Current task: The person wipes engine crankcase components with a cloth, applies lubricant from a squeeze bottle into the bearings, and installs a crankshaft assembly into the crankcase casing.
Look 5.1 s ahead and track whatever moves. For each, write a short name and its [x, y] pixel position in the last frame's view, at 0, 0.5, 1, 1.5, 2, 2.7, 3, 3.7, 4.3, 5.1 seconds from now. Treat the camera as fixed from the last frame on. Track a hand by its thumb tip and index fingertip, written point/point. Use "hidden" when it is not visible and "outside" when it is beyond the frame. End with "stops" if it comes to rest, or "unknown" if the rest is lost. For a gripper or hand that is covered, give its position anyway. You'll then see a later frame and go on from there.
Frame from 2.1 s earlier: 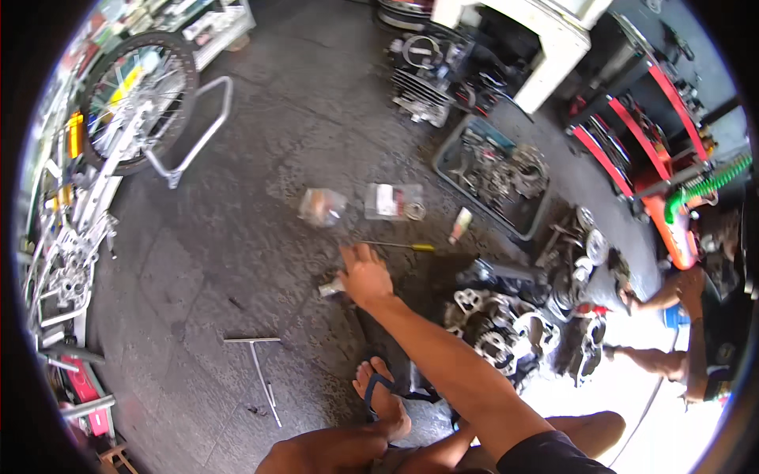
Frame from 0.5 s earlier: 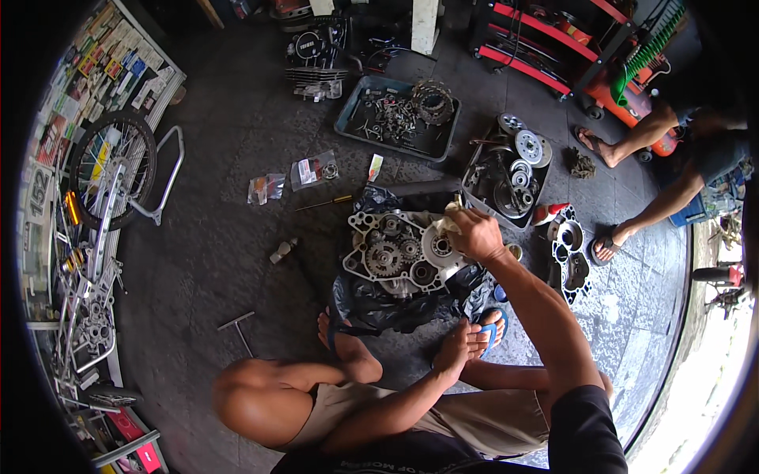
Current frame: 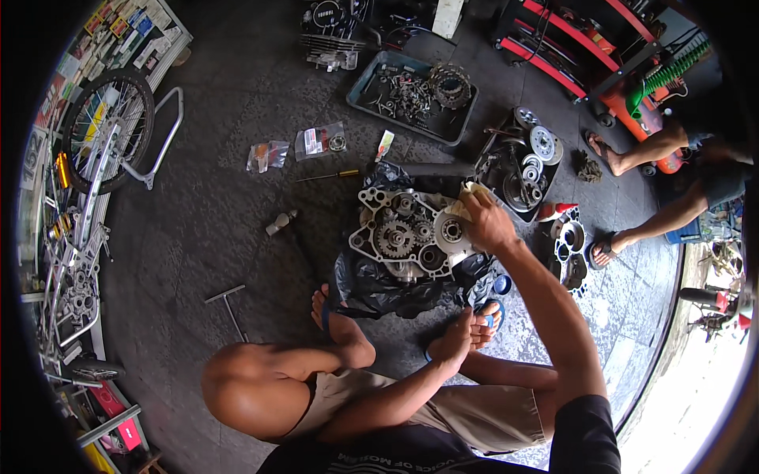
beige cloth rag: [466, 199] [474, 195] [429, 321] [504, 303] [493, 261] [506, 261] [517, 262] [319, 302] [292, 315] [297, 316]
crankcase half with gears: [415, 233] [415, 233] [415, 233] [415, 233] [415, 233] [425, 232] [425, 234] [240, 259] [232, 265] [231, 265]
left hand: [464, 308]/[483, 322] [465, 309]/[481, 325] [437, 308]/[457, 318] [485, 343]/[489, 348] [323, 226]/[326, 249] [371, 224]/[371, 244] [369, 221]/[374, 240] [188, 220]/[203, 245] [197, 230]/[200, 254] [184, 232]/[195, 255]
right hand: [463, 216]/[463, 191] [475, 192]/[481, 194] [442, 310]/[451, 304] [518, 274]/[510, 290] [493, 229]/[496, 224] [491, 227]/[492, 225] [516, 214]/[508, 227] [302, 259]/[314, 270] [278, 281]/[291, 281] [284, 280]/[295, 286]

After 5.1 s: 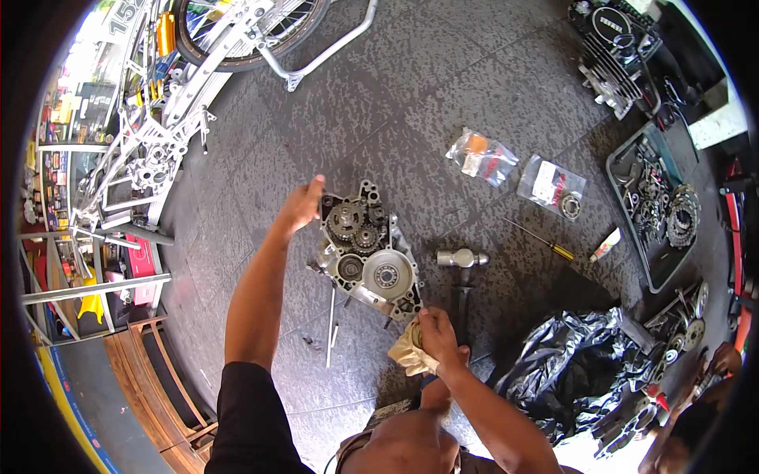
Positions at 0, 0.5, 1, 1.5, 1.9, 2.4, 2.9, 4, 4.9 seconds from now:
beige cloth rag: [412, 352] [412, 346] [302, 180] [251, 169] [302, 266] [321, 279] [459, 347] [529, 357] [548, 346]
crankcase half with bearings: [629, 424] [629, 424] [629, 424] [629, 424] [629, 424] [629, 421] outside [594, 390] [595, 383]
left hand: [322, 177]/[323, 206] [425, 352]/[427, 337] [314, 179]/[310, 176] [234, 145]/[239, 145] [311, 226]/[325, 230] [338, 260]/[320, 248] [491, 327]/[473, 347] [558, 342]/[549, 340] [579, 332]/[563, 335]
right hand: [422, 311]/[425, 312] [418, 346]/[426, 333] [495, 429]/[482, 415] outside/[612, 469] [595, 449]/[582, 447] [606, 431]/[594, 430] outside [610, 405]/[610, 400] [612, 404]/[610, 404]

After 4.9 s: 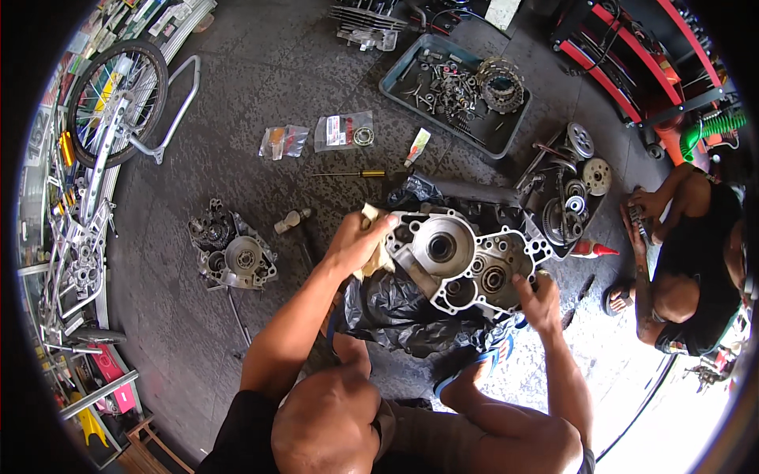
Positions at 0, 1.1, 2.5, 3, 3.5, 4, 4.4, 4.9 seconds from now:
beige cloth rag: [376, 246] [388, 233] [384, 267] [369, 277] [322, 306] [460, 390] [438, 380] [428, 383]
left hand: [394, 219]/[391, 233] [409, 207]/[414, 215] [404, 241]/[396, 243] [392, 252]/[390, 257] [294, 260]/[323, 274] [464, 400]/[484, 357] [434, 412]/[469, 336] [450, 391]/[462, 366]
right hand: [519, 275]/[526, 280] [521, 283]/[528, 282] [523, 273]/[531, 269] [516, 269]/[525, 269] [516, 350]/[525, 346] [453, 419]/[419, 391] [437, 386]/[427, 377] [426, 398]/[428, 375]

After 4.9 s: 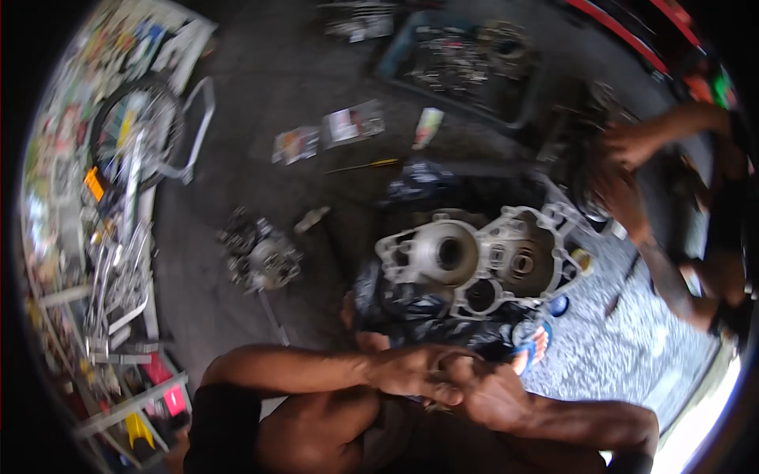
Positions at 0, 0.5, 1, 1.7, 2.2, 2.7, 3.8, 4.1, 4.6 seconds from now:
beige cloth rag: [441, 385] [362, 184] [317, 231] [394, 397] [379, 347] [379, 346] [367, 341] [364, 312] [266, 240]
yellow-handled screwdriver: [365, 166] [370, 170] [390, 227] [460, 432] [518, 324] [490, 317] [450, 360] [377, 397] [458, 351]
left hand: [459, 397]/[482, 368] [364, 192]/[357, 179] [334, 228]/[321, 208] [400, 400]/[417, 385] [385, 356]/[390, 343] [387, 355]/[391, 343] [381, 349]/[386, 334] [365, 301]/[372, 272] [273, 232]/[237, 221]
right hand: [440, 401]/[443, 377] [460, 367]/[476, 362] [418, 382]/[436, 337] [445, 436]/[445, 412] [509, 309]/[512, 291] [481, 297]/[491, 280] [448, 341]/[456, 329] [370, 377]/[365, 363] [442, 362]/[446, 367]

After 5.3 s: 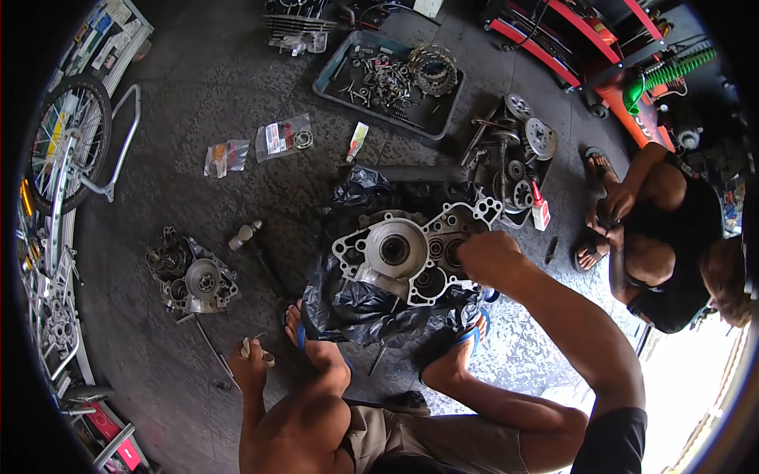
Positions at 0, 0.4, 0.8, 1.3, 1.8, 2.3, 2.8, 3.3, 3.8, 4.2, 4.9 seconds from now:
beige cloth rag: [254, 352] [258, 348] [257, 348] [260, 344] [262, 344] [259, 344] [250, 353] [265, 338] [280, 329] stops
squeeze bottle with red nozzle: [540, 210] [540, 210] [540, 210] [540, 210] [540, 210] [540, 210] [540, 210] [541, 218] [541, 293] [496, 316] [493, 314]
left hand: [254, 339]/[255, 347] [257, 338]/[259, 344] [258, 335]/[260, 340] [262, 333]/[263, 337] [262, 335]/[263, 339] [259, 335]/[261, 339] [252, 344]/[253, 351] [271, 331]/[267, 338] [284, 320]/[280, 326] [280, 324]/[278, 329] [278, 323]/[278, 329]
right hand: [479, 266]/[475, 263] [464, 261]/[470, 263] [452, 258]/[446, 257] [460, 263]/[453, 260] [453, 302]/[441, 287] [462, 305]/[442, 287] [527, 233]/[519, 227] [545, 232]/[540, 211] [554, 316]/[551, 290] [515, 335]/[518, 309] [506, 335]/[512, 308]

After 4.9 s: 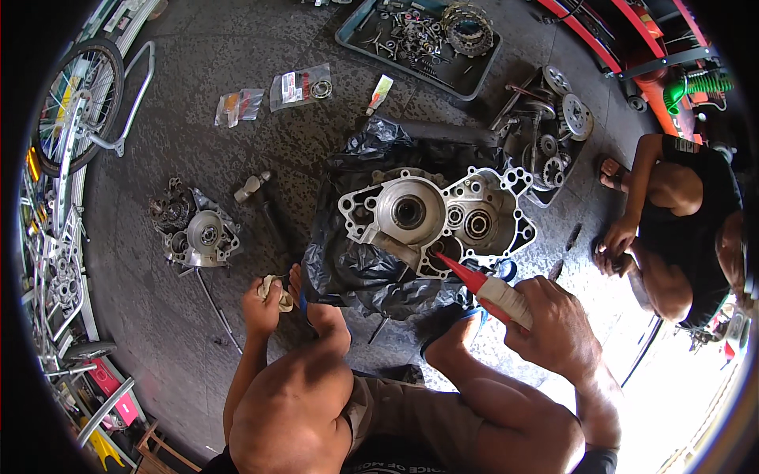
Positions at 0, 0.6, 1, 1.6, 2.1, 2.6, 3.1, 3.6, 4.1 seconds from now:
beige cloth rag: [274, 293] [271, 295] [272, 293] [270, 292] [269, 295] [267, 296] [268, 294] [270, 294] [261, 302]
squeeze bottle with red nozzle: [500, 297] [503, 297] [502, 302] [520, 279] [497, 250] [501, 254] [495, 259] [508, 259] [496, 243]
right hand: [511, 323]/[521, 294] [524, 324]/[529, 297] [524, 330]/[529, 300] [533, 308]/[543, 281] [512, 277]/[523, 254] [520, 281]/[527, 255] [516, 284]/[522, 260] [525, 282]/[534, 261] [526, 268]/[533, 247]

